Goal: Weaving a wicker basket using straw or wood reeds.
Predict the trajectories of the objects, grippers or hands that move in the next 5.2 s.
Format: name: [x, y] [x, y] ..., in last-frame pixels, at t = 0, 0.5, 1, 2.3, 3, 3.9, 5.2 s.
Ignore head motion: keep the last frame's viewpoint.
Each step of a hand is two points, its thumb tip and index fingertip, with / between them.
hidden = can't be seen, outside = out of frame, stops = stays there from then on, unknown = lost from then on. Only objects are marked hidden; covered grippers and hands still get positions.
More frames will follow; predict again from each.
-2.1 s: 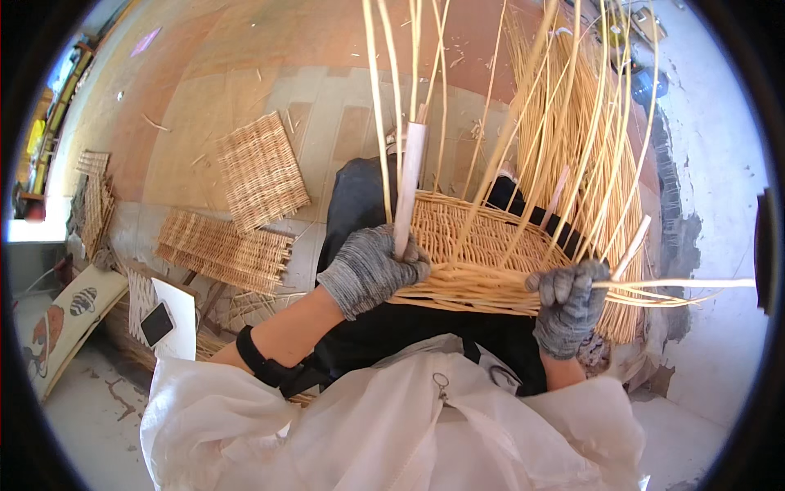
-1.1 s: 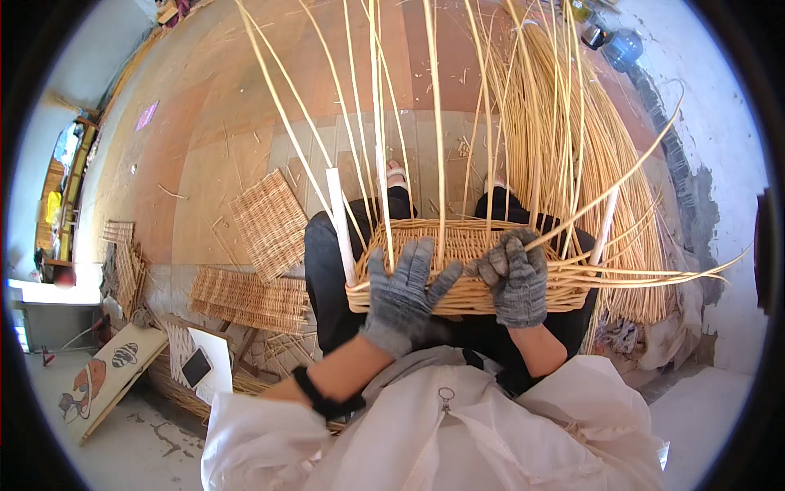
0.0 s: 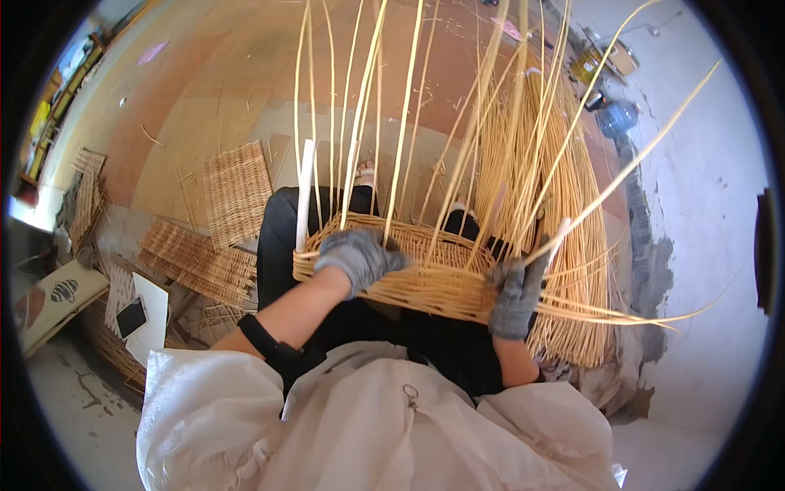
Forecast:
wicker basket with upright stakes: [411, 268] [409, 265] [398, 258] [401, 246] [489, 120] [410, 275] [427, 259]
single weaving reed: [601, 199] [640, 281] [516, 136] hidden hidden hidden hidden
left hand: [411, 258]/[388, 250] [464, 245]/[447, 215] [471, 272]/[464, 232] [257, 211]/[272, 199] [313, 55]/[341, 85] [264, 215]/[280, 238] [422, 293]/[447, 250]
right hand: [519, 249]/[541, 227] [538, 261]/[549, 257] [511, 161]/[520, 144] [560, 199]/[568, 214] [625, 165]/[621, 112] [468, 322]/[478, 297] [502, 239]/[504, 239]

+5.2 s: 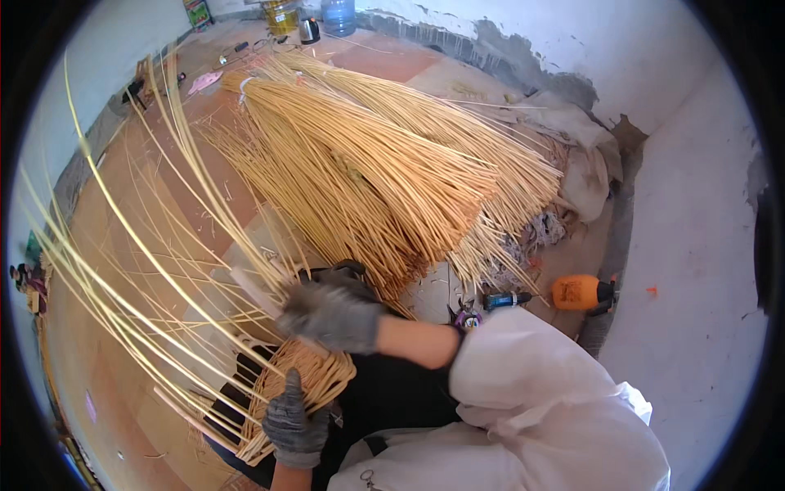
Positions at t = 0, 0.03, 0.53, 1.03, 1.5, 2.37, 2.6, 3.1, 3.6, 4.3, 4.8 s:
wicker basket with upright stakes: [294, 390] [294, 390] [297, 371] [285, 391] [285, 391] [277, 401] [290, 390] [291, 390] [290, 397] [281, 400] [269, 407]
single weaving reed: hidden hidden hidden [408, 246] [508, 282] [429, 306] [429, 282] [392, 268] [339, 268] [374, 279] [324, 273]
left hand: [327, 404]/[293, 370] [328, 401]/[295, 366] [372, 447]/[369, 434] [412, 373]/[408, 348] [389, 429]/[388, 403] [297, 392]/[280, 382] [309, 366]/[306, 374] [342, 374]/[328, 379] [331, 376]/[321, 384] [328, 404]/[291, 379] [353, 381]/[293, 352]
right hand: [291, 331]/[300, 318] [279, 343]/[291, 335] [455, 207]/[453, 197] [448, 297]/[444, 312] [433, 391]/[420, 400] [391, 347]/[390, 337] [378, 339]/[374, 332] [401, 224]/[402, 227] [345, 219]/[344, 223] [351, 388]/[322, 339] [364, 332]/[347, 315]

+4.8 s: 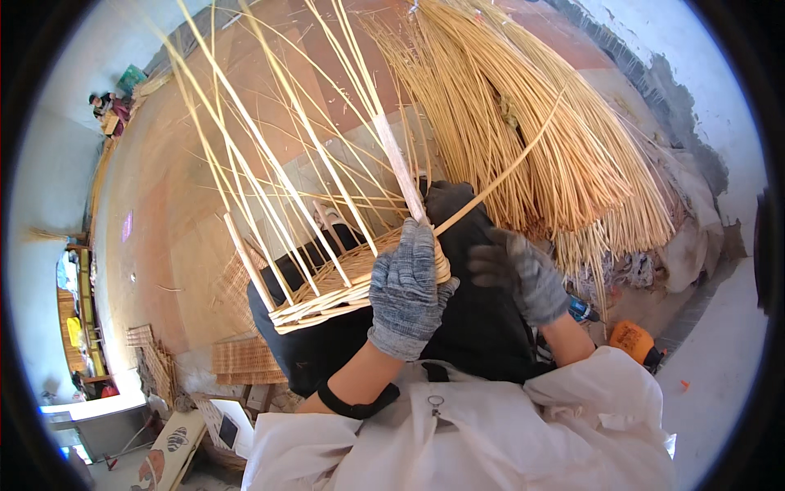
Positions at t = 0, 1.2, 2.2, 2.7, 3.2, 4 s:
wicker basket with upright stakes: [356, 276] [368, 279] [376, 275] [376, 278] [385, 284] [391, 270]
single weaving reed: [505, 174] [599, 321] [220, 230] [414, 83] [416, 119] [416, 119]
left hand: [456, 291]/[429, 231] [505, 281]/[492, 246] [271, 260]/[258, 260] [431, 106]/[424, 102] [441, 313]/[426, 255] [391, 306]/[377, 277]
right hand: [512, 245]/[491, 227] [515, 274]/[498, 249] [431, 278]/[444, 252] [407, 254]/[418, 249] [438, 299]/[424, 246] [414, 305]/[405, 269]

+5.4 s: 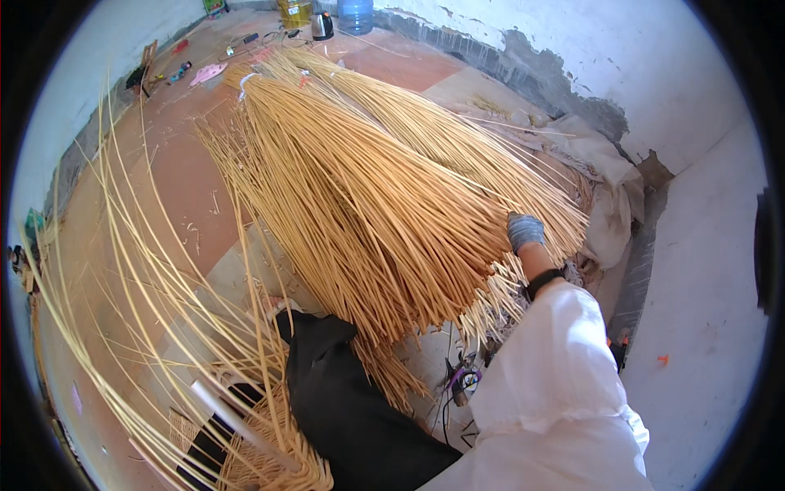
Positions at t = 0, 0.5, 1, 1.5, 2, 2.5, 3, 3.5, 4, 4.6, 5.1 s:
wicker basket with upright stakes: [264, 454] [256, 476] [256, 476] [253, 479] [250, 484] [271, 462] [279, 459] [274, 456] [278, 459] [266, 463] [263, 465]
single weaving reed: hidden [439, 358] [511, 395] [496, 305] [471, 289] [438, 327] [127, 284] [182, 279] [474, 239] [412, 223] [440, 274]
left hand: outside/[247, 487] [402, 490]/[400, 463] outside [210, 485]/[185, 458] [244, 488]/[211, 467] [282, 472]/[284, 464] [285, 459]/[291, 466] [269, 451]/[281, 452] [278, 450]/[280, 455] [284, 454]/[270, 460] [353, 452]/[294, 430]
right hand: [514, 225]/[515, 223] [481, 464]/[463, 462] outside [356, 456]/[365, 439] [348, 425]/[356, 410] [377, 370]/[375, 374] [122, 380]/[124, 374] [164, 402]/[137, 347] [299, 474]/[334, 468] [382, 383]/[384, 413] [340, 467]/[317, 433]

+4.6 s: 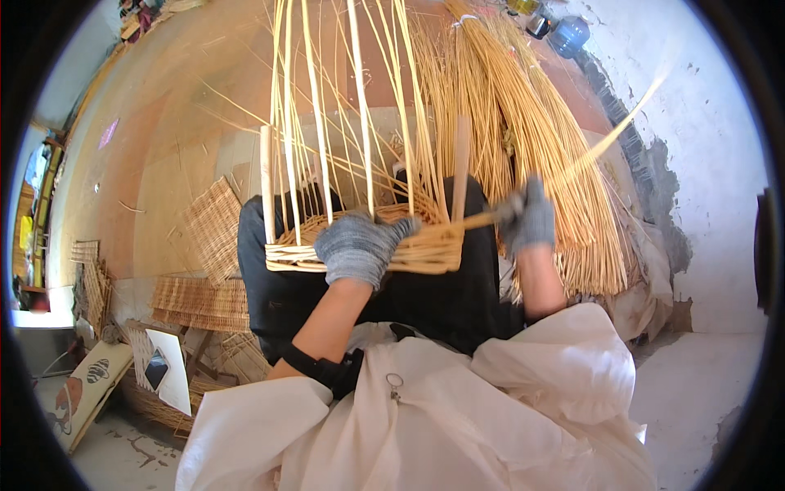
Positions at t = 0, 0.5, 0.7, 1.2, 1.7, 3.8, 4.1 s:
wicker basket with upright stakes: [365, 239] [363, 238] [370, 234] [373, 232] [383, 227] [322, 259] [342, 253]
single weaving reed: [564, 178] [568, 208] [548, 242] [563, 228] stops
left hand: [416, 230]/[372, 239] [452, 270]/[443, 218] [442, 265]/[442, 212] [350, 280]/[358, 243] [301, 203]/[305, 209] [213, 229]/[211, 229] [229, 231]/[234, 234]
right hand: [541, 215]/[524, 236] [443, 270]/[472, 223] [446, 273]/[474, 224] [412, 276]/[440, 233] [359, 276]/[376, 232] [540, 235]/[540, 238] [566, 216]/[568, 216]

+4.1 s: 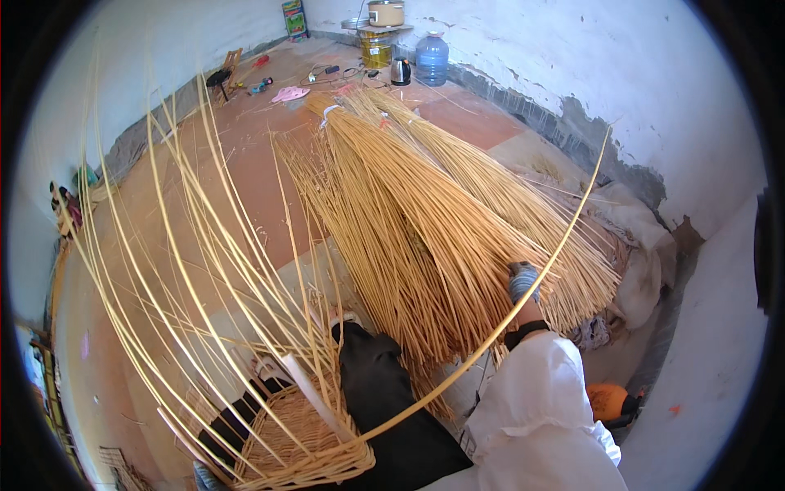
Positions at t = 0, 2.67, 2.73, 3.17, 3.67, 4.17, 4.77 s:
wicker basket with upright stakes: [300, 439] [297, 441] [302, 442] [290, 451] [301, 435] [295, 439] [289, 448]
single weaving reed: hidden [422, 419] [511, 420] [500, 373] [291, 250] [419, 399] [419, 399]
left hand: [197, 465]/[207, 458] [300, 447]/[297, 450] [308, 449]/[300, 450] [321, 436]/[286, 427] [349, 420]/[341, 425] [306, 482]/[289, 459] [239, 454]/[246, 452]
right hand: [508, 262]/[511, 257] [361, 406]/[353, 404] [413, 406]/[402, 414] [409, 388]/[405, 398] [350, 291]/[348, 278] [399, 447]/[363, 409] [304, 481]/[287, 459]

